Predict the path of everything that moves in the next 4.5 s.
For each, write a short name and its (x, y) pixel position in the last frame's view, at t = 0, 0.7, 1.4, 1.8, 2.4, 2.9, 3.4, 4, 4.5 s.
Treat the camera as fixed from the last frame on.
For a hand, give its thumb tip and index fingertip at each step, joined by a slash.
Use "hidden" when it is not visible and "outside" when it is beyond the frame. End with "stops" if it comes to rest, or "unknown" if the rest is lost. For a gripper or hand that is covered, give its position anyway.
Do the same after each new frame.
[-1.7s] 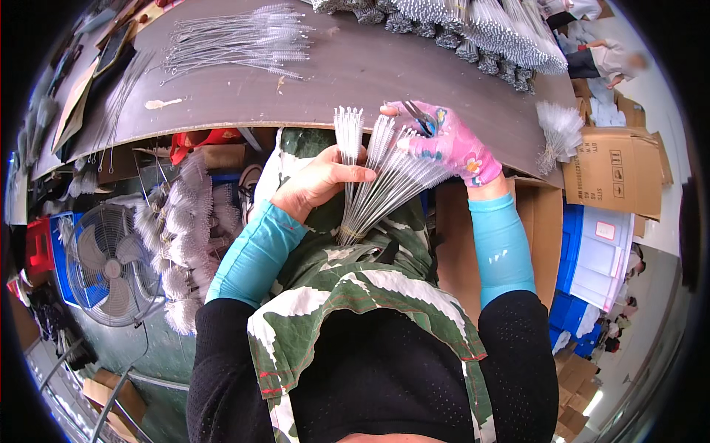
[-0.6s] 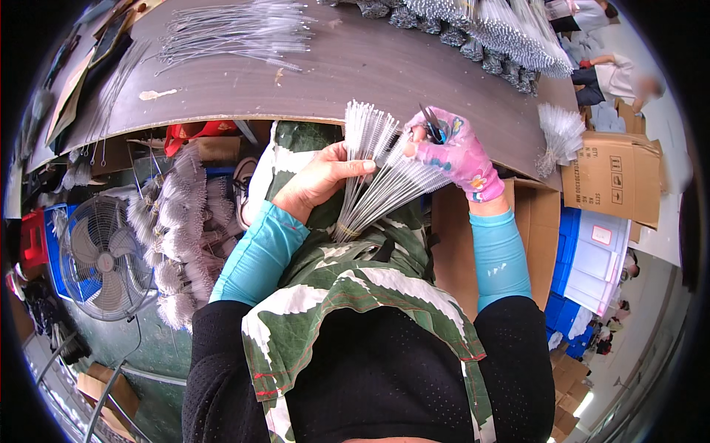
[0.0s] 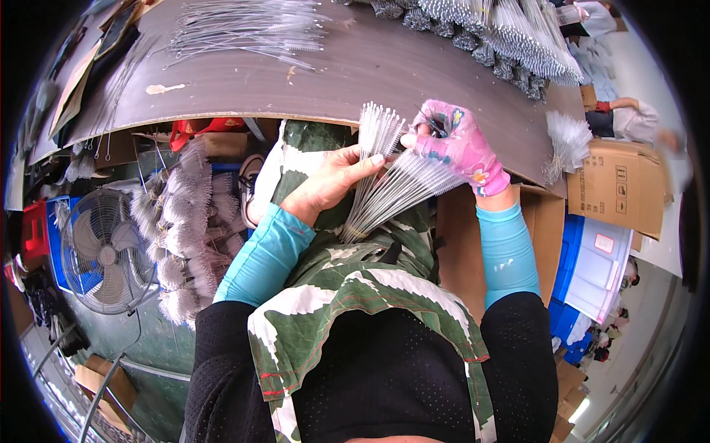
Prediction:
bundle of white wire-stem brushes: (388, 175) (387, 175) (393, 175) (395, 174) (398, 180) (425, 221) (386, 45) (64, 193) (63, 262)
small black thread snips: (434, 126) (430, 129) (437, 119) (419, 118) (408, 121) hidden hidden (155, 97) (108, 162)
left hand: (380, 161)/(388, 158) (377, 158)/(387, 158) (382, 169)/(388, 156) (382, 172)/(386, 156) (393, 179)/(390, 162) (401, 241)/(396, 237) (367, 115)/(359, 92) (117, 188)/(91, 182) (99, 239)/(95, 241)
right hand: (409, 142)/(414, 133) (409, 141)/(408, 123) (413, 138)/(414, 126) (402, 130)/(405, 123) (390, 131)/(397, 115) (436, 281)/(425, 264) (518, 142)/(514, 118) (109, 151)/(115, 133) (83, 206)/(85, 190)

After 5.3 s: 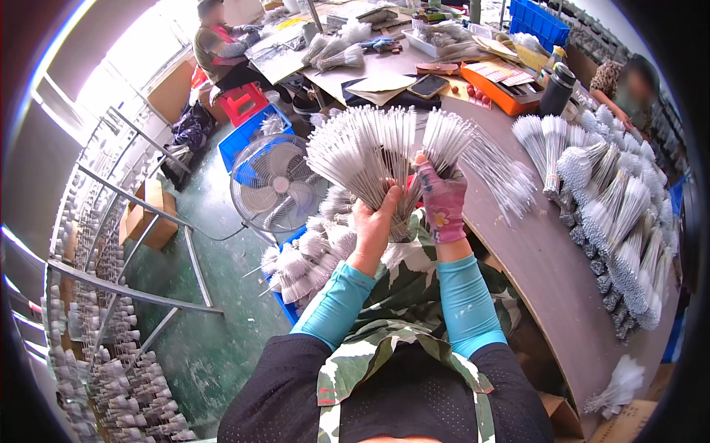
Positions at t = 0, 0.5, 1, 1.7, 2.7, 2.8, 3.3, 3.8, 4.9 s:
bundle of white wire-stem brushes: (383, 161) (387, 165) (392, 169) (405, 173) (408, 176) (408, 177) (403, 174) (415, 178) (418, 180)
left hand: (393, 189)/(394, 185) (403, 202)/(400, 192) (408, 209)/(405, 190) (414, 218)/(414, 203) (414, 220)/(416, 203) (415, 220)/(416, 204) (407, 222)/(407, 205) (416, 231)/(418, 219) (414, 225)/(418, 218)
right hand: (417, 156)/(420, 154) (404, 173)/(411, 167) (412, 183)/(419, 175) (434, 179)/(439, 173) (434, 180)/(442, 175) (435, 180)/(442, 175) (413, 199)/(438, 180) (428, 198)/(452, 180) (426, 204)/(463, 181)

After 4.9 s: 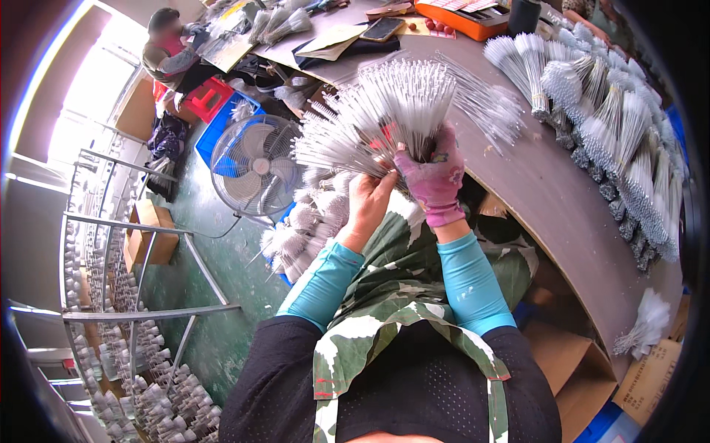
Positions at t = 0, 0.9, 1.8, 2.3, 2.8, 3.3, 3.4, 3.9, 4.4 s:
bundle of white wire-stem brushes: (385, 124) (368, 134) (444, 130) (576, 236) (595, 388) (513, 438) (500, 435) hidden hidden
left hand: (393, 173)/(396, 165) (394, 186)/(390, 159) (436, 208)/(434, 187) (501, 249)/(523, 220) (475, 229)/(488, 222) (447, 222)/(459, 216) (447, 224)/(460, 218) (467, 240)/(473, 231) (468, 240)/(472, 230)
right hand: (399, 149)/(435, 114) (384, 152)/(412, 117) (416, 191)/(455, 138) (558, 243)/(564, 236) (585, 395)/(594, 403) (522, 429)/(513, 435) (506, 429)/(500, 435) (533, 442)/(532, 439) (653, 238)/(651, 233)

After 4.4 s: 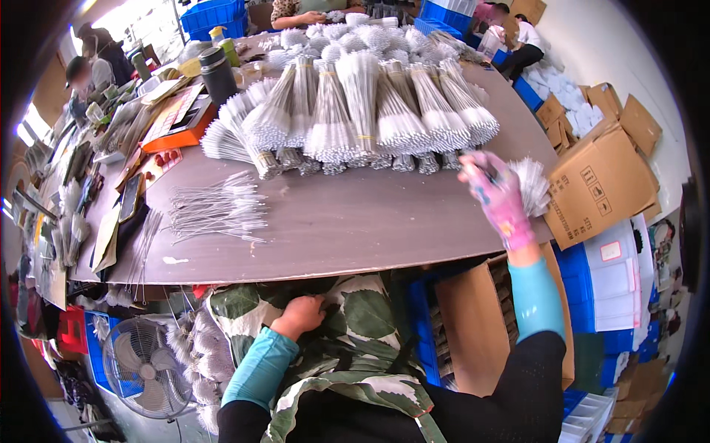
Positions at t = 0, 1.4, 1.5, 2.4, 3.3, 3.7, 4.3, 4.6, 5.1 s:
bundle of white wire-stem brushes: (361, 100) (307, 275) (298, 281) (313, 292) stops
small black thread snips: (488, 174) hidden hidden (373, 304) (351, 280) hidden hidden hidden hidden
left hand: (326, 311)/(323, 300) (336, 314)/(332, 284) (333, 304)/(319, 276) (337, 292)/(333, 278) (330, 287)/(329, 274) stops
right hand: (470, 168)/(465, 164) (323, 290)/(330, 273) (321, 306)/(327, 280) (362, 289)/(358, 302) (342, 275)/(361, 286) (343, 274)/(359, 291) (345, 273)/(358, 293) (345, 271)/(356, 290) (338, 269)/(354, 287)

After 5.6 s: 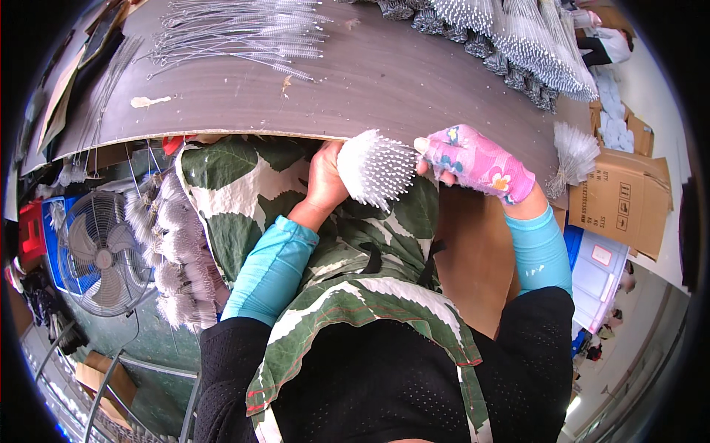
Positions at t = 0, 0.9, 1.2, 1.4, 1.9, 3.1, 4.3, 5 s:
right hand: (419, 145)/(429, 172) (415, 143)/(431, 170) (415, 149)/(434, 163) (412, 150)/(434, 154) (424, 148)/(451, 151) (414, 143)/(427, 170) (409, 161)/(424, 185) (407, 163)/(423, 181)

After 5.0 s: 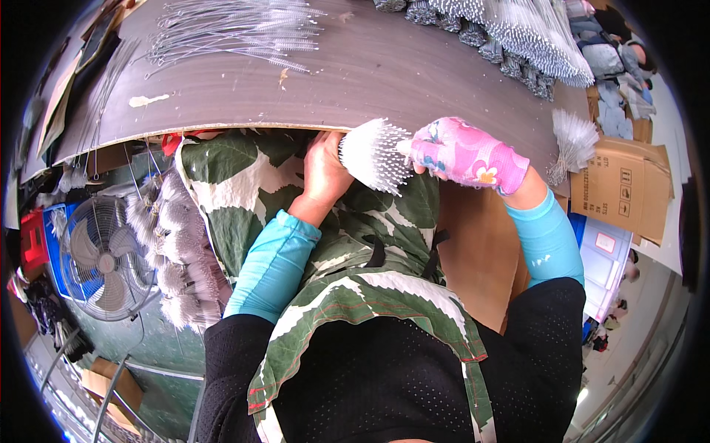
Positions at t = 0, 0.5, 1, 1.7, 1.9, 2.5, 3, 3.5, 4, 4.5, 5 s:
left hand: (363, 152)/(355, 134) (362, 153)/(353, 134) (362, 152)/(353, 132) (362, 151)/(352, 132) (361, 152)/(351, 133) (362, 153)/(352, 133) (363, 153)/(354, 134) (363, 154)/(353, 134) (357, 152)/(349, 132) (358, 153)/(350, 132) (371, 162)/(370, 146)
right hand: (405, 151)/(422, 170) (400, 150)/(419, 168) (405, 154)/(427, 174) (404, 157)/(425, 179) (400, 159)/(420, 178) (409, 160)/(426, 185) (410, 160)/(427, 185) (404, 167)/(424, 187) (403, 174)/(417, 199) (412, 167)/(421, 192) (422, 147)/(435, 174)

